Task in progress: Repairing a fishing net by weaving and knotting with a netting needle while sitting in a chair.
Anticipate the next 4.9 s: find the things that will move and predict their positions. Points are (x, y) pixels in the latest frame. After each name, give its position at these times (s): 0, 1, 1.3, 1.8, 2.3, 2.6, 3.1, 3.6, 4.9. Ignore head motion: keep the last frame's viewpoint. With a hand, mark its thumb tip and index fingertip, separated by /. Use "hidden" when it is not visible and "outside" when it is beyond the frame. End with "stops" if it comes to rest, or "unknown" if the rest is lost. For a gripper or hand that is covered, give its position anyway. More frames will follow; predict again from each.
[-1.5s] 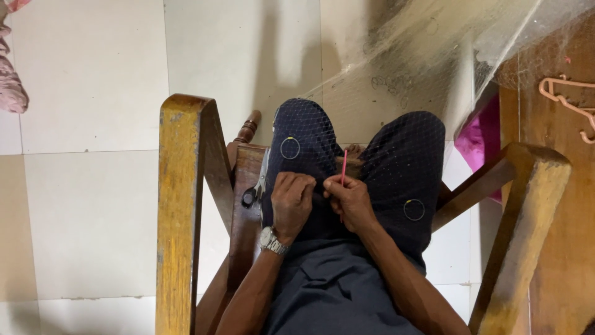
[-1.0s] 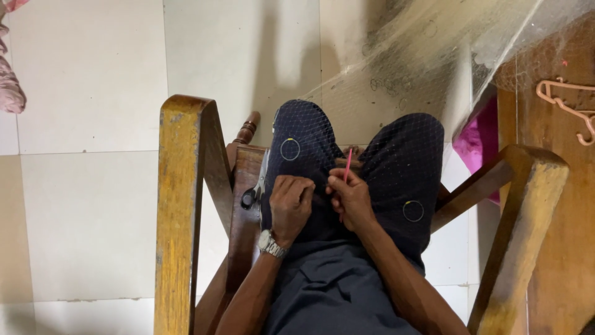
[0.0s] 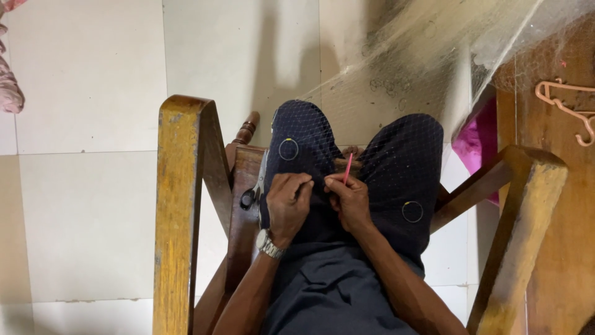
pink netting needle: (346, 177) (351, 177) (352, 176) (352, 170) (353, 174) (352, 175) (349, 174) (351, 176) (344, 197)
left hand: (312, 179)/(311, 178) (323, 192)/(324, 194) (317, 189)/(318, 191) (318, 185)/(319, 181) (327, 172)/(328, 173) (328, 184)/(329, 186) (327, 187)/(329, 188) (320, 184)/(325, 183) (327, 172)/(327, 171)
right hand: (328, 180)/(327, 177) (336, 178)/(332, 172) (334, 175)/(332, 173) (332, 172)/(332, 173) (331, 174)/(331, 178) (330, 176)/(331, 179) (330, 180)/(329, 181) (329, 183)/(330, 186) (347, 205)/(338, 208)

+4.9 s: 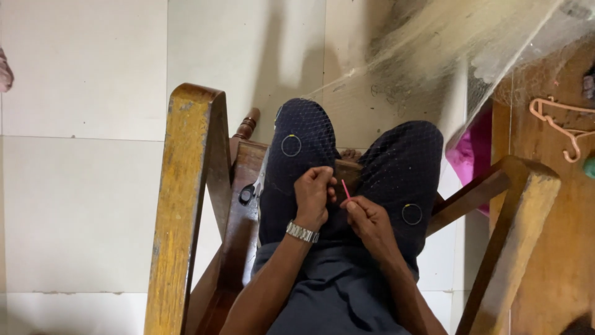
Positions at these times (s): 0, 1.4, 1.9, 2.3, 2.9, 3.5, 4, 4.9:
pink netting needle: (348, 195) (347, 166) (345, 171) (344, 174) (352, 171) (354, 173) (342, 174) (323, 176)
left hand: (331, 170)/(331, 170) (328, 179)/(331, 180) (328, 180)/(329, 181) (328, 183)/(328, 185) (326, 182)/(327, 182) (333, 174)/(334, 172) (324, 178)/(325, 181) (325, 181)/(326, 185)
right hand: (351, 203)/(341, 205) (330, 173)/(328, 174) (333, 179)/(333, 182) (332, 183)/(333, 184) (332, 171)/(331, 170) (335, 178)/(334, 179) (343, 178)/(333, 176) (330, 182)/(331, 172)

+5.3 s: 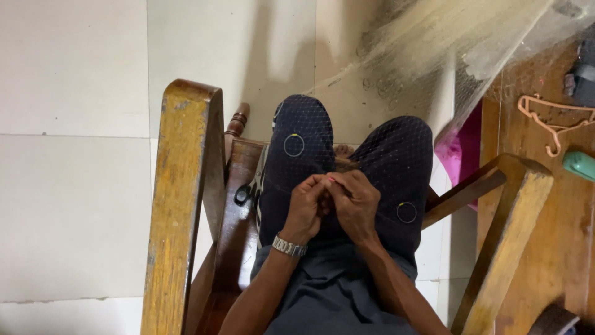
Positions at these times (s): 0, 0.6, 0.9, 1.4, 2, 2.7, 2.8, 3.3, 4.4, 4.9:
pink netting needle: (332, 181) (251, 291) (244, 281) (212, 281) (210, 263) (213, 271) (212, 272) (209, 271) (247, 227) (355, 207)
left hand: (331, 180)/(331, 183) (320, 177)/(321, 178) (317, 179)/(317, 182) (316, 191)/(311, 187) (316, 192)/(310, 188) (320, 195)/(310, 190) (321, 195)/(311, 191) (321, 194)/(313, 190) (325, 193)/(315, 192) (327, 190)/(317, 187)
right hand: (325, 178)/(328, 174) (270, 273)/(256, 279) (256, 270)/(250, 273) (223, 274)/(217, 272) (219, 261)/(212, 250) (222, 270)/(213, 258) (222, 271)/(212, 258) (216, 272)/(208, 260) (277, 202)/(264, 194) (361, 213)/(358, 205)

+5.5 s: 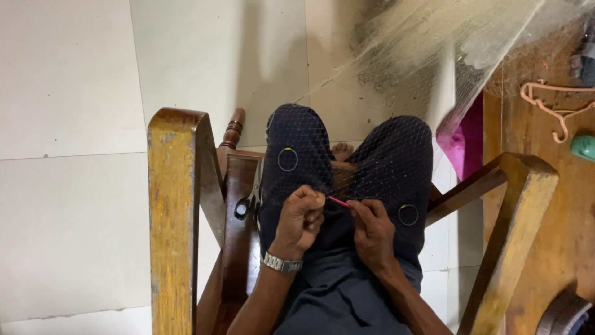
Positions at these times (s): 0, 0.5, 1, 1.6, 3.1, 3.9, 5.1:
pink netting needle: (343, 204) (340, 198) (321, 192) (296, 200) (358, 172) (358, 172) (317, 294)
left hand: (325, 202)/(312, 200) (324, 203)/(313, 202) (329, 201)/(318, 201) (325, 196)/(320, 201) (330, 204)/(321, 201) (329, 204)/(319, 201) (322, 219)/(310, 217)
right hand: (356, 209)/(348, 201) (350, 198)/(349, 194) (336, 199)/(335, 183) (306, 196)/(305, 195) (346, 179)/(344, 187) (342, 193)/(341, 194) outside

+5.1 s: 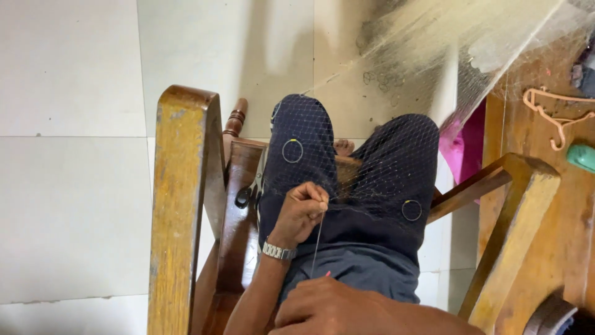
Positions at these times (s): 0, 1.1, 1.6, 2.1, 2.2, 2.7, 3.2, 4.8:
pink netting needle: (327, 275) (278, 317) (282, 304) (211, 293) (218, 287) (220, 287) (352, 166) (248, 291)
left hand: (328, 206)/(316, 204) (331, 203)/(333, 193) (323, 202)/(319, 193) (324, 209)/(318, 201) (323, 205)/(318, 202) (320, 204)/(317, 204) (319, 185)/(321, 197) (312, 180)/(322, 188)
right hand: outside (283, 319)/(274, 313) (291, 302)/(277, 299) (229, 311)/(212, 284) (216, 323)/(209, 286) (207, 322)/(218, 290) (365, 165)/(359, 166) (256, 272)/(253, 270)

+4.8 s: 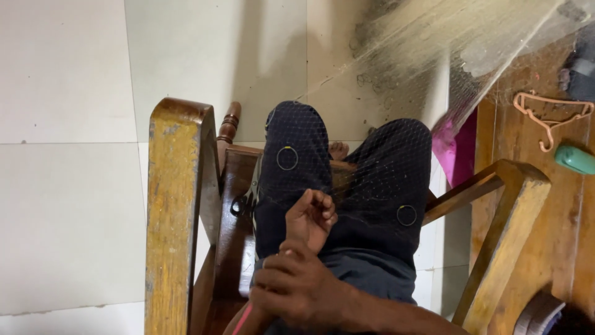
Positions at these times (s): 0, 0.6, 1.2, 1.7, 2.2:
pink netting needle: (247, 314) (270, 319) (330, 322) (336, 289) (330, 290)
translucent fishing net: (376, 144) (378, 152) (389, 158) (389, 153) (385, 153)
left hand: (309, 192)/(318, 200) (312, 210)/(315, 211) (330, 213)/(329, 196) (351, 223)/(336, 191) (355, 245)/(354, 226)
right hand: (255, 293)/(251, 291) outside (339, 314)/(333, 309) (345, 284)/(339, 278) (340, 285)/(334, 281)

